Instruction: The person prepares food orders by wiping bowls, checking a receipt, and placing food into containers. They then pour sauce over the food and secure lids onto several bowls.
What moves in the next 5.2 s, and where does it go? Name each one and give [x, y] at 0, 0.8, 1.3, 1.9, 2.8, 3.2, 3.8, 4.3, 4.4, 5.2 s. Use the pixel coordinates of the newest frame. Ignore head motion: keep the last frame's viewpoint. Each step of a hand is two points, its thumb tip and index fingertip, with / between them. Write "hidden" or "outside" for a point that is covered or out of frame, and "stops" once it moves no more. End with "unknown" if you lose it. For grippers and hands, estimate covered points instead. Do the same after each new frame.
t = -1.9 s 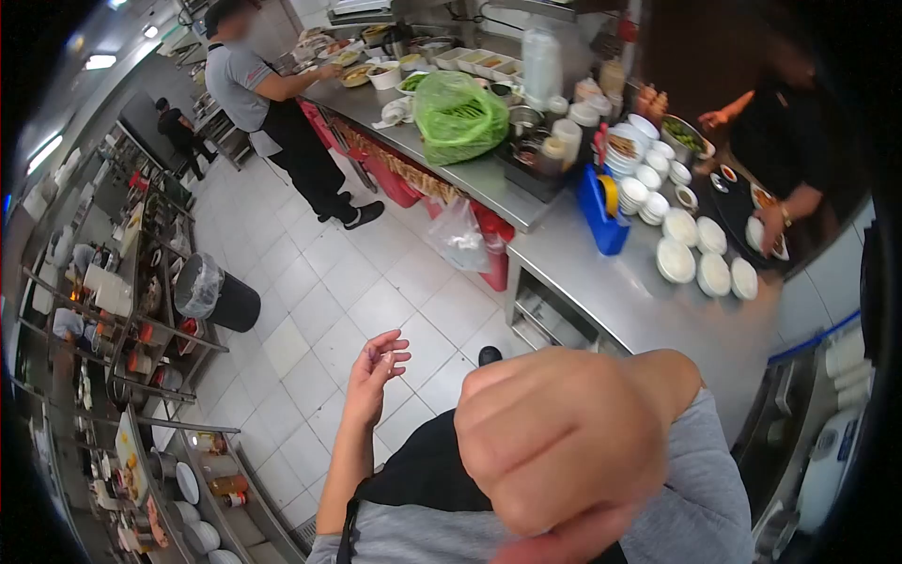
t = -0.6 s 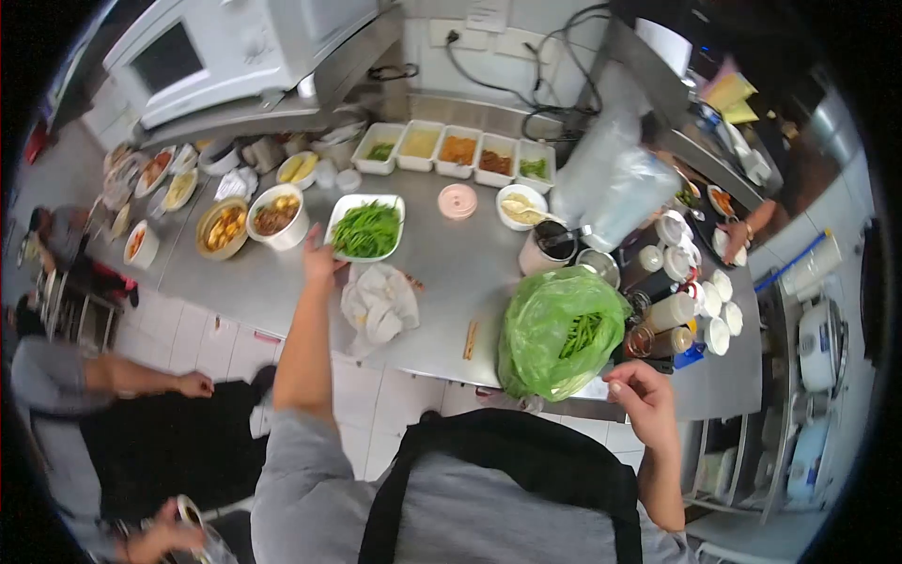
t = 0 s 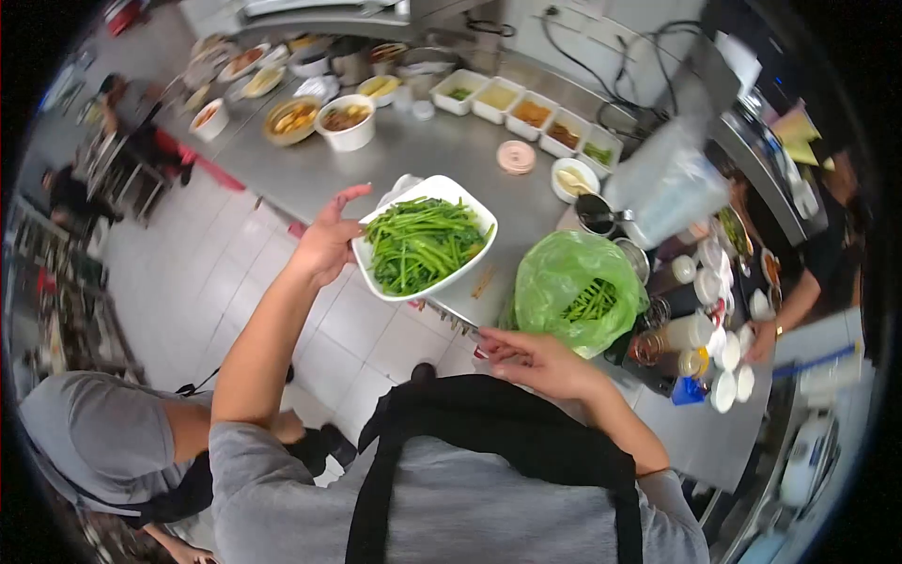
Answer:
white square dish of green vegetables: [426, 240] [312, 171] [312, 171] [346, 188] [348, 186] [351, 182] [359, 173] [360, 166] [366, 166] [724, 390]
white wiping cloth: [400, 188] [447, 189] [479, 159] [436, 178] [429, 190] [420, 206] [441, 200] [445, 200] [453, 200] [453, 200]
left hand: [363, 230]/[368, 191] [352, 146]/[350, 139] [334, 141]/[329, 130] [331, 165]/[340, 160] [330, 166]/[338, 160] [328, 166]/[334, 161] [330, 179]/[333, 172] [341, 191]/[344, 174] [336, 188]/[344, 171] [688, 397]/[700, 359]
right hand: [499, 370]/[485, 333] [447, 155]/[456, 159] [489, 96]/[500, 94] [389, 148]/[397, 145] [385, 190]/[375, 188] [393, 178]/[384, 178] [391, 188]/[384, 182] [426, 182]/[429, 158] [404, 185]/[415, 172] [722, 445]/[727, 451]

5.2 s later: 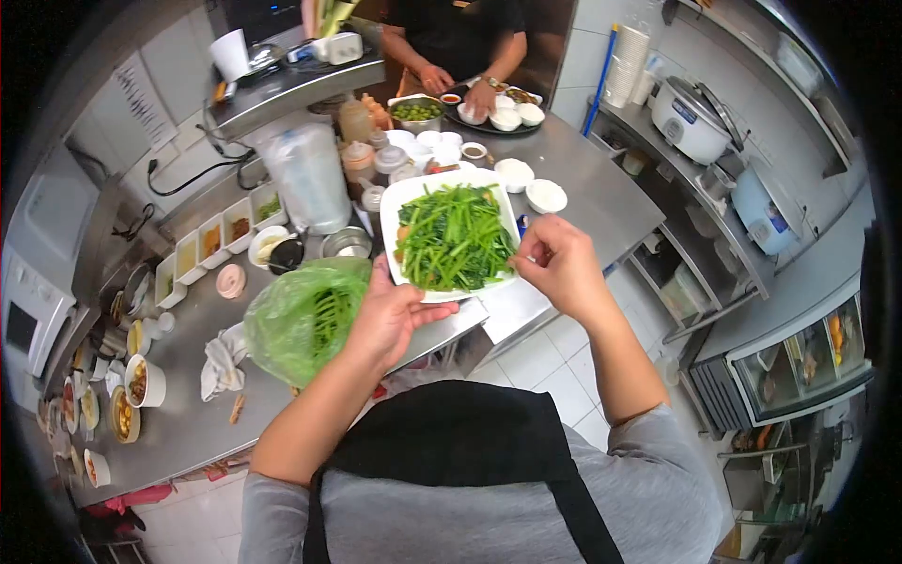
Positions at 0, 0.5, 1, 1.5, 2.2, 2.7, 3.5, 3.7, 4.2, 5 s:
white square dish of green vegetables: [451, 235] [578, 262] [613, 225] [590, 201] [567, 177] stops
white wiping cloth: [224, 361] [224, 361] [224, 361] [224, 361] [224, 361] [224, 361] [224, 361] [224, 361] [224, 361] [206, 330]
tan clay pot of tofu: [124, 416] [124, 416] [124, 416] [124, 416] [124, 416] [124, 416] [124, 416] [124, 416] [127, 440] [197, 394]
left hand: [422, 286]/[409, 248] [558, 270]/[543, 253] unknown
right hand: [518, 257]/[530, 254] [610, 280]/[597, 260] [626, 238]/[621, 233] [602, 213]/[597, 212] [601, 221]/[592, 224] [623, 253]/[613, 255] [476, 190]/[467, 146] [211, 349]/[206, 287] [232, 347]/[232, 339] [192, 299]/[190, 295]

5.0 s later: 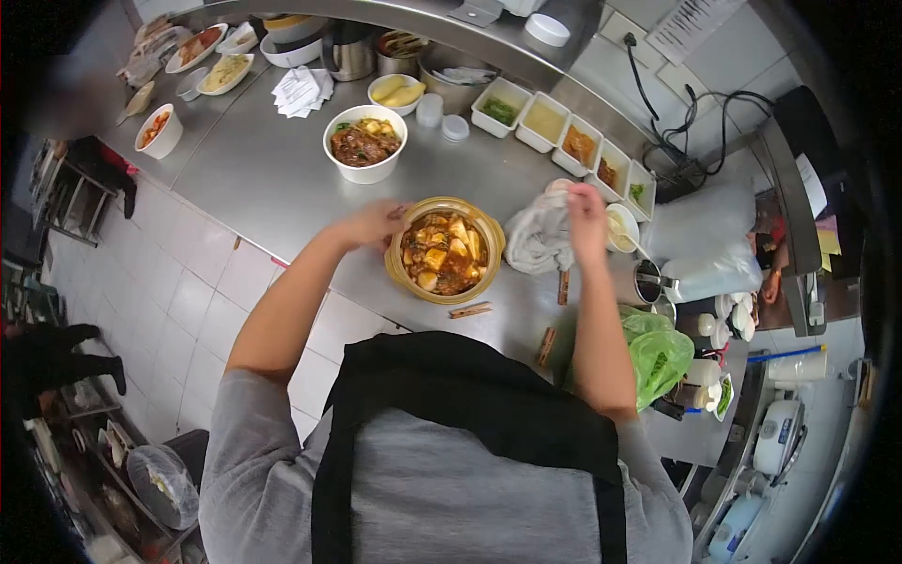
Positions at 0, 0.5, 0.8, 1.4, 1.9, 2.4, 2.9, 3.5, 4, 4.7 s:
white wiping cloth: [541, 230] [536, 237] [535, 233] [539, 257] [527, 248] [466, 192] [499, 290] hidden hidden hidden
tan clay pot of tofu: [444, 250] [460, 253] [461, 251] [451, 249] [417, 227] [421, 231] [441, 218] [441, 218] hidden hidden
left hand: [406, 230]/[417, 212] [454, 206]/[464, 197] [453, 206]/[467, 199] [421, 213]/[429, 202] [372, 217]/[372, 202] [377, 214]/[383, 196] [395, 325]/[402, 312] [375, 538]/[376, 536] outside outside
right hand: [569, 197]/[569, 191] [486, 210]/[479, 203] [512, 244]/[500, 233] [562, 232]/[551, 230] [526, 250]/[535, 235] [477, 204]/[459, 200] [512, 245]/[513, 232] [419, 454]/[399, 449] outside [364, 525]/[348, 517]

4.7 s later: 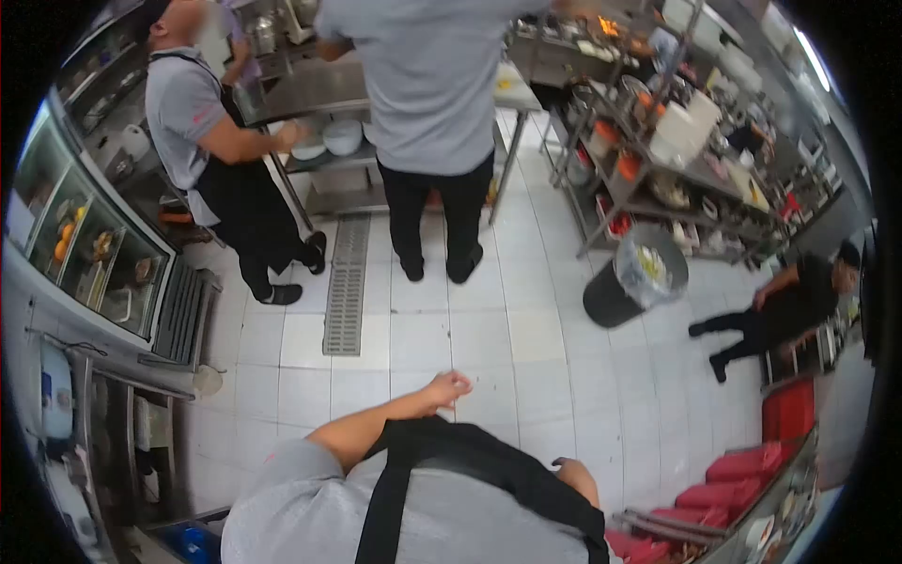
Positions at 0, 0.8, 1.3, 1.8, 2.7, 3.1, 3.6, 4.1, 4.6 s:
round white plate: hidden [302, 142] [302, 142] [300, 153] [293, 216] [382, 213] [606, 118] [633, 59] [617, 38]
left hand: [468, 388]/[465, 384] [207, 262]/[208, 262] [244, 296]/[243, 302] [263, 277]/[262, 287] [249, 236]/[261, 246] [363, 215]/[374, 227] [570, 117]/[578, 121] [610, 54]/[603, 52] [614, 38]/[591, 38]
right hand: [543, 473]/[552, 460] [292, 204]/[294, 199] [310, 153]/[313, 156] [312, 149]/[316, 151] [315, 227]/[318, 229] [405, 234]/[410, 232] [664, 138]/[663, 142] outside outside

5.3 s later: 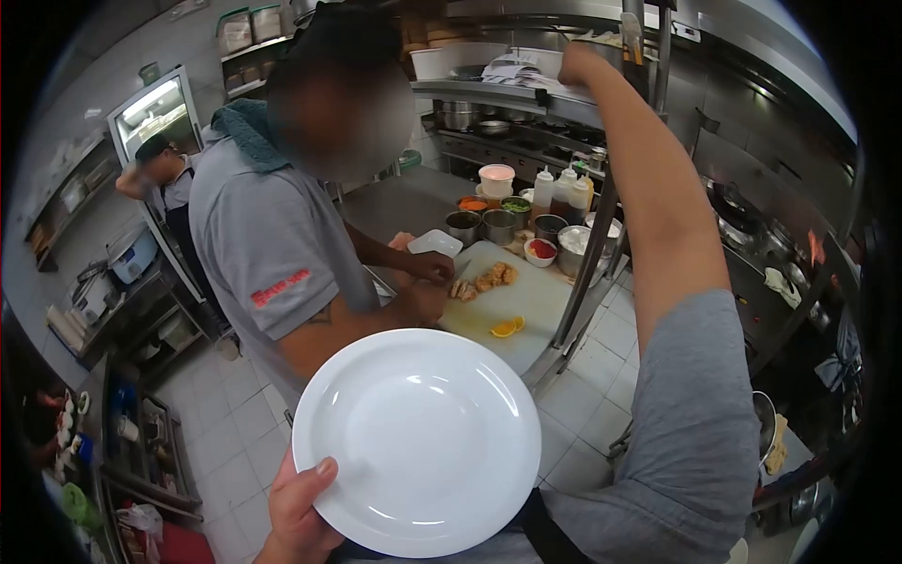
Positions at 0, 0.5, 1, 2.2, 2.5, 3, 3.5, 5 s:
round white plate: [416, 441] [372, 441] [203, 537] hidden hidden hidden hidden hidden
white paper napkin: hidden [558, 28] [179, 538] hidden hidden hidden hidden hidden
left hand: [328, 462]/[341, 409] [302, 472]/[298, 417] [177, 556]/[181, 534] unknown
right hand: [564, 74]/[569, 67] [556, 18]/[573, 17] [214, 563]/[203, 557] unknown

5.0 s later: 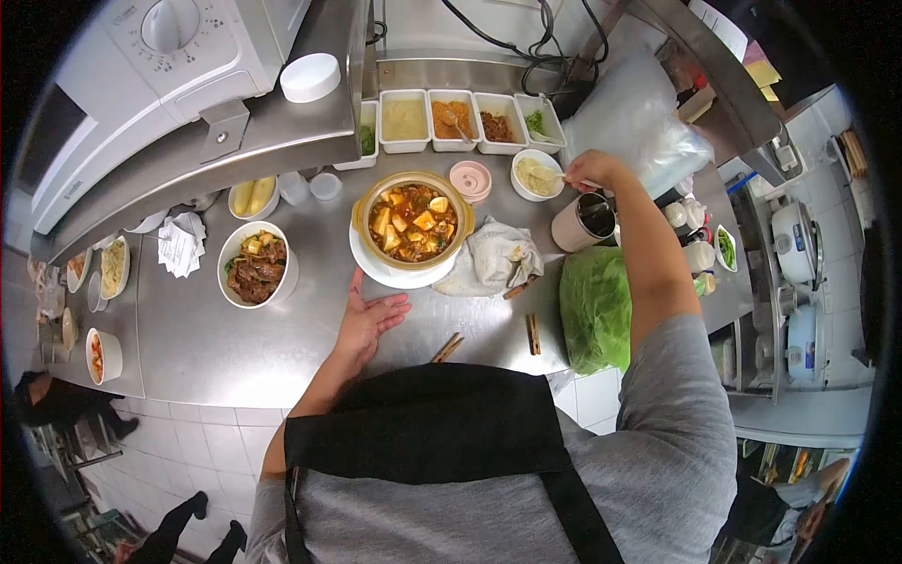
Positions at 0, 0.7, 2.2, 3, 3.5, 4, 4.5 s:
small pale spoon: [558, 175] [438, 170] hidden [549, 178] stops
tan clay pot lid: [69, 327] [69, 327] [69, 327] [58, 340] [364, 335] [392, 221] [405, 222]
left hand: [392, 301]/[364, 271] [341, 335]/[319, 310] [72, 359]/[79, 361] [58, 363]/[56, 347] [259, 389]/[256, 337] [280, 352]/[288, 321] [362, 292]/[367, 268]
right hand: [565, 179]/[566, 180] [472, 182]/[466, 171] [563, 301]/[573, 302] [171, 372]/[181, 367] [381, 322]/[375, 300] [385, 211]/[399, 186] [508, 253]/[511, 233]

